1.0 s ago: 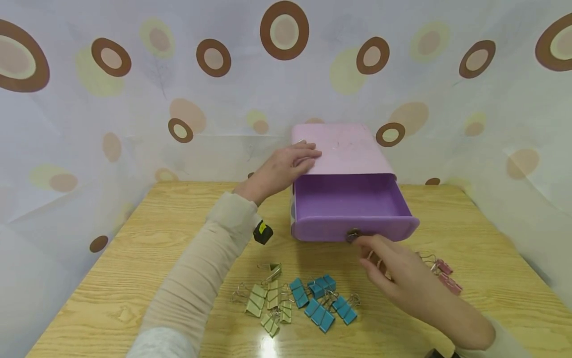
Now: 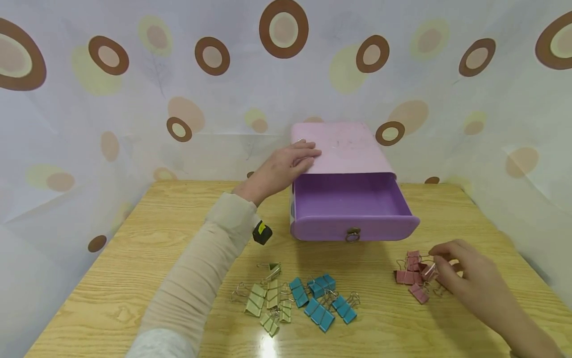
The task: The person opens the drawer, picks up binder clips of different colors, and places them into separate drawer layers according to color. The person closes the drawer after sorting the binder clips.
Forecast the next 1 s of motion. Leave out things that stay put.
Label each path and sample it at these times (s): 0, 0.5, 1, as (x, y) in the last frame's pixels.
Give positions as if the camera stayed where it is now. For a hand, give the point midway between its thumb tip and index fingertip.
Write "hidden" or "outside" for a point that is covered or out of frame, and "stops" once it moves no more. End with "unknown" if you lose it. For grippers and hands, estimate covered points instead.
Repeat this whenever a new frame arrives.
right hand: (431, 254) (450, 256) (439, 270)

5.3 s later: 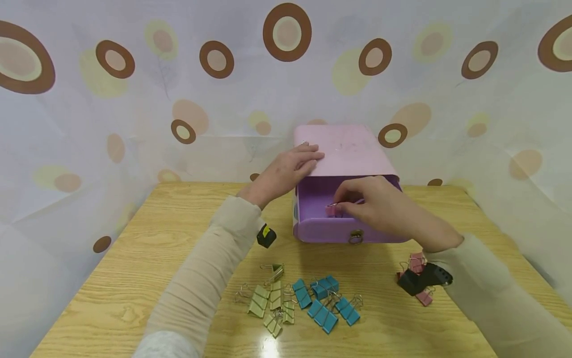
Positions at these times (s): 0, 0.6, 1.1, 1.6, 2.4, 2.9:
right hand: (341, 206) (341, 209) (367, 190) (423, 181) (444, 212) (438, 236)

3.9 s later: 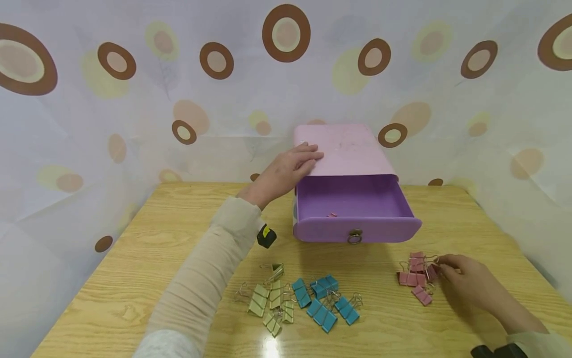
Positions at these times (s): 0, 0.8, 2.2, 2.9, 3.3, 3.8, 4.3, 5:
pink binder clip: (442, 267) (448, 273) (448, 222) (408, 187) (377, 186) (354, 201) (354, 212) (358, 214)
right hand: (439, 258) (444, 265) (448, 217) (411, 185) (380, 186) (360, 198) (358, 208) (359, 209)

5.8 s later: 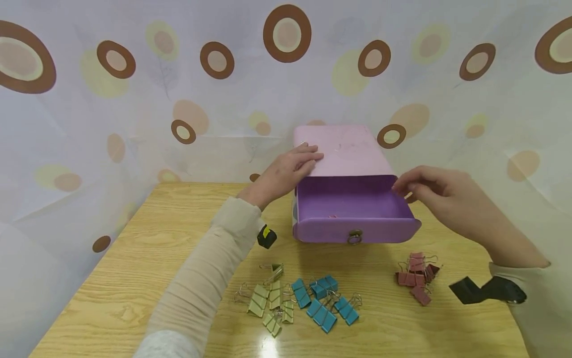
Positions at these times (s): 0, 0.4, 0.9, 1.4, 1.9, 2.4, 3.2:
pink binder clip: (431, 272) (431, 272) (431, 272) (431, 272) (431, 272) (433, 270) (446, 262)
right hand: (403, 188) (430, 193) (442, 216) (434, 239) (425, 254) (428, 255) (442, 254)

